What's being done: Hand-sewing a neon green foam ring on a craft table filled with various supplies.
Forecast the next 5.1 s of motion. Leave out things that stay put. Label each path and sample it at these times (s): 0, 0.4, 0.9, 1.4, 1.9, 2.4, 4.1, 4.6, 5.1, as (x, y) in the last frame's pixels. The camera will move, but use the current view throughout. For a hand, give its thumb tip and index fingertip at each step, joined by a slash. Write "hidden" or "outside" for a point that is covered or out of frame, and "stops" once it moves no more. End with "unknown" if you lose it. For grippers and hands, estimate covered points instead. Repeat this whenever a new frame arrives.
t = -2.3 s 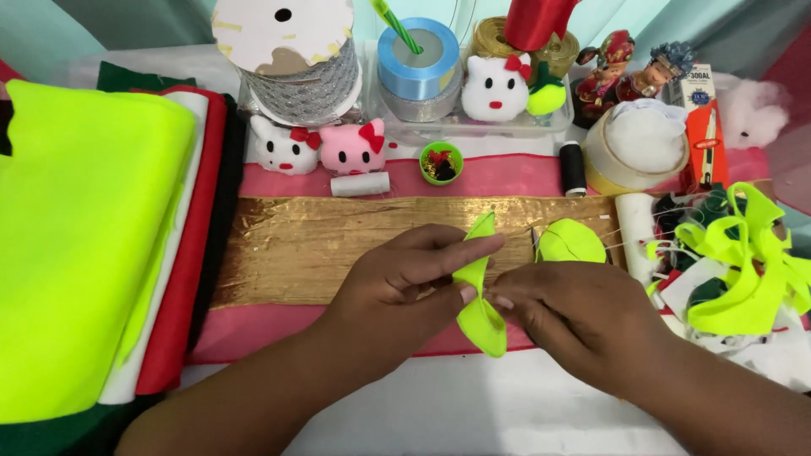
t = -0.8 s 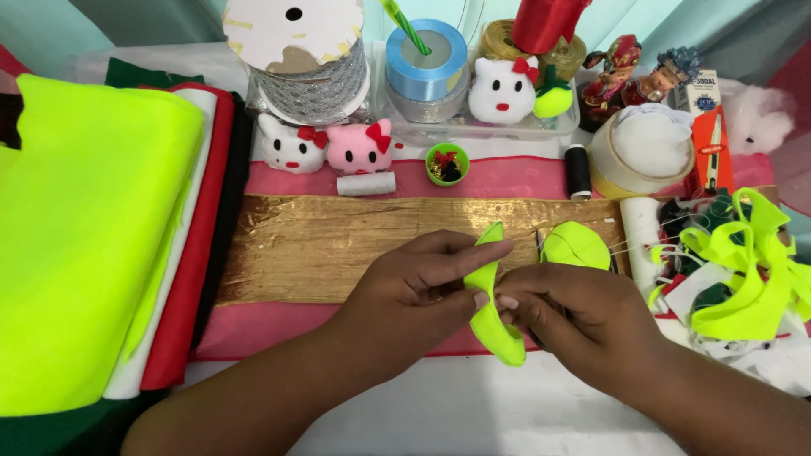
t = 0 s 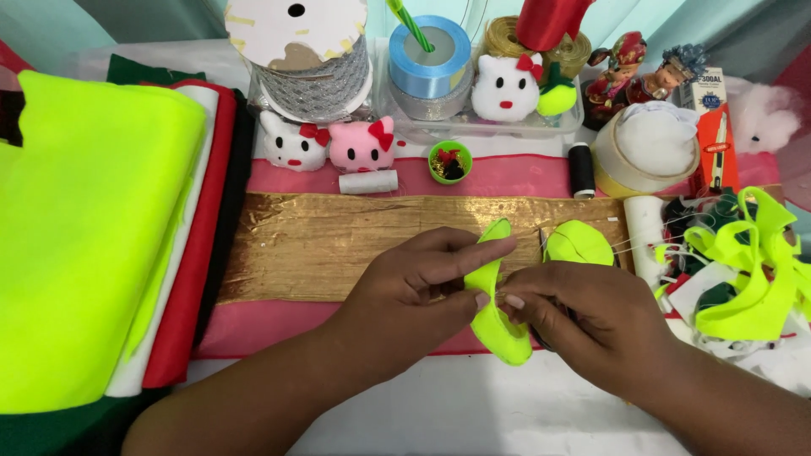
left hand: (476, 297)/(507, 244) (479, 299)/(512, 244) (480, 304)/(513, 250) (476, 301)/(510, 245) (480, 306)/(515, 253) (490, 302)/(514, 250) (439, 278)/(481, 222) (440, 276)/(473, 218) (446, 237)/(461, 204)
right hand: (520, 302)/(502, 297) (519, 304)/(502, 300) (521, 307)/(505, 303) (518, 304)/(503, 298) (518, 310)/(505, 303) (523, 303)/(523, 285) unknown

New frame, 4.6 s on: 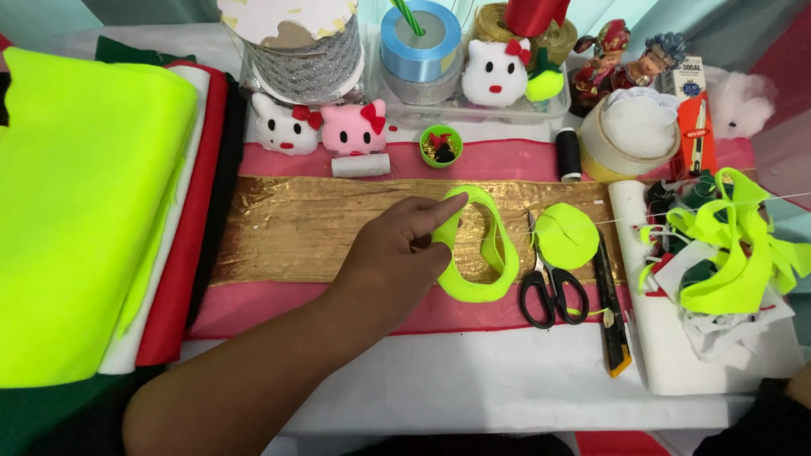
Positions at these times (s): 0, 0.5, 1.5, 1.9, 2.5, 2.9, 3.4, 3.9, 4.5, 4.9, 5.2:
sewing needle with thread: hidden hidden hidden hidden (487, 243) (542, 193) (549, 191) (528, 196) hidden hidden hidden
left hand: (434, 254)/(465, 199) (439, 214)/(453, 181) (466, 240)/(479, 227) (465, 247)/(479, 216) (440, 243)/(456, 210) (434, 246)/(457, 220) (440, 257)/(463, 224) (444, 257)/(471, 223) (462, 282)/(503, 233) (476, 270)/(495, 220) (470, 254)/(483, 212)

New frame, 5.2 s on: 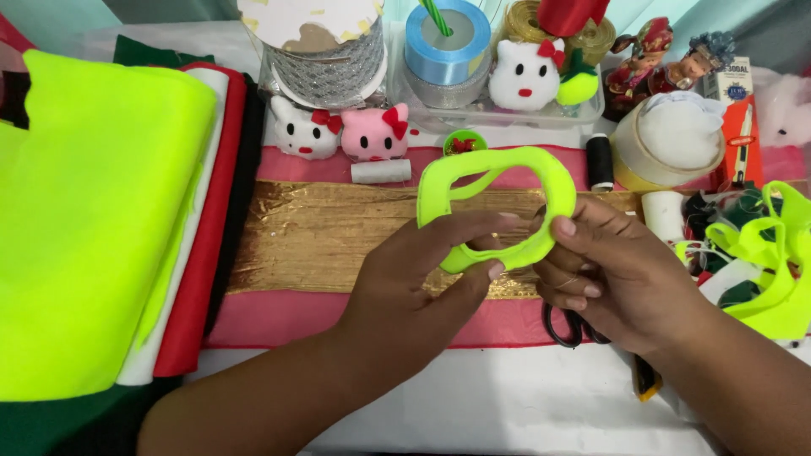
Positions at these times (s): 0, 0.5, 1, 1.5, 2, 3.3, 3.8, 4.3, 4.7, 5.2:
sewing needle with thread: hidden (567, 267) (539, 267) (508, 268) (523, 261) (510, 261) stops
left hand: (492, 269)/(508, 224) (475, 245)/(485, 191) (473, 257)/(492, 203) (472, 254)/(489, 203) (475, 257)/(492, 207) (481, 273)/(512, 235) (481, 269)/(509, 230) (480, 267)/(508, 229) (479, 268)/(505, 227) (481, 271)/(511, 235)
right hand: (558, 227)/(560, 240) (579, 231)/(572, 228) (560, 265)/(528, 238) (535, 282)/(523, 266) (550, 271)/(537, 257) (536, 281)/(532, 263) stops

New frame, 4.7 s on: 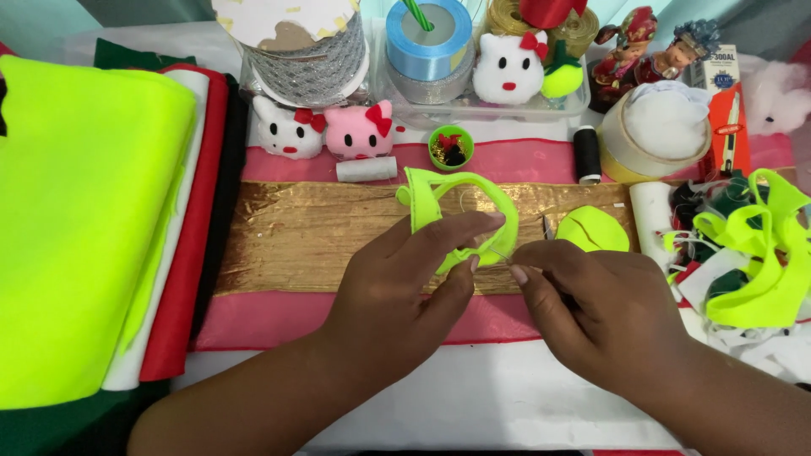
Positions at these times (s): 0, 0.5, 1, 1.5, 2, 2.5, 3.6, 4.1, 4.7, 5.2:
sewing needle with thread: (502, 258) (502, 260) (502, 263) hidden hidden hidden (496, 282) (501, 271) stops
left hand: (468, 264)/(492, 222) (469, 267)/(498, 230) (468, 273)/(503, 236) (478, 270)/(521, 258) (489, 280)/(527, 274) (487, 278)/(525, 269) (467, 259)/(483, 256) (477, 268)/(499, 237) (484, 266)/(500, 236) (484, 268)/(504, 237)
right hand: (529, 277)/(525, 258) (528, 277)/(523, 257) (526, 278)/(522, 260) (530, 285)/(522, 268) (528, 287)/(508, 269) (540, 283)/(517, 276) (522, 285)/(505, 278) (522, 288)/(508, 274) (502, 291)/(499, 299) (502, 290)/(498, 300)

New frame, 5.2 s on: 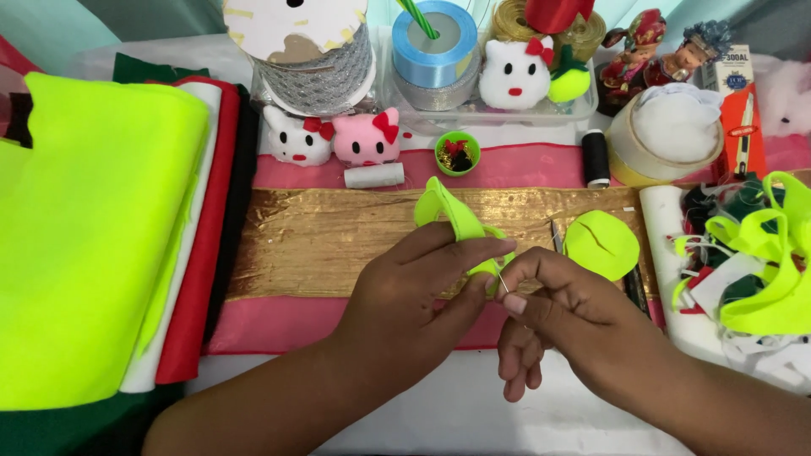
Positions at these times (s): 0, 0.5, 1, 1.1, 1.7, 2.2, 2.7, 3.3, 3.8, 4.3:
sewing needle with thread: (502, 281) (502, 284) (503, 283) (503, 283) (499, 286) (515, 313) (501, 330) (503, 329) (549, 241) (698, 147)
left hand: (487, 277)/(507, 246) (485, 277)/(508, 250) (486, 277)/(507, 248) (487, 276)/(506, 246) (483, 278)/(513, 259) (483, 283)/(522, 256) (484, 307)/(540, 262) (483, 298)/(538, 261) (484, 306)/(532, 255) (455, 295)/(512, 236)
right hand: (506, 297)/(502, 307) (506, 298)/(503, 308) (508, 299)/(503, 309) (508, 300)/(504, 308) (510, 296)/(507, 304) (522, 282)/(528, 291) (544, 253)/(520, 296) (514, 289)/(499, 278) (559, 222)/(547, 227) (708, 131)/(713, 131)

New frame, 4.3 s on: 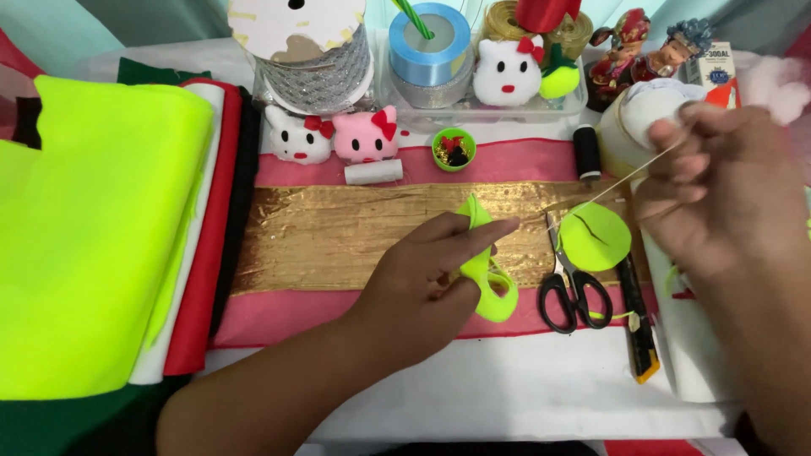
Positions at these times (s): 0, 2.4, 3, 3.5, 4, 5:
sewing needle with thread: (686, 134) hidden (500, 274) (516, 263) (529, 251) (521, 261)
right hand: (694, 119)/(699, 118) (787, 97)/(749, 121) (514, 277)/(497, 270) (524, 264)/(524, 269) (535, 259)/(539, 265) (528, 265)/(525, 269)

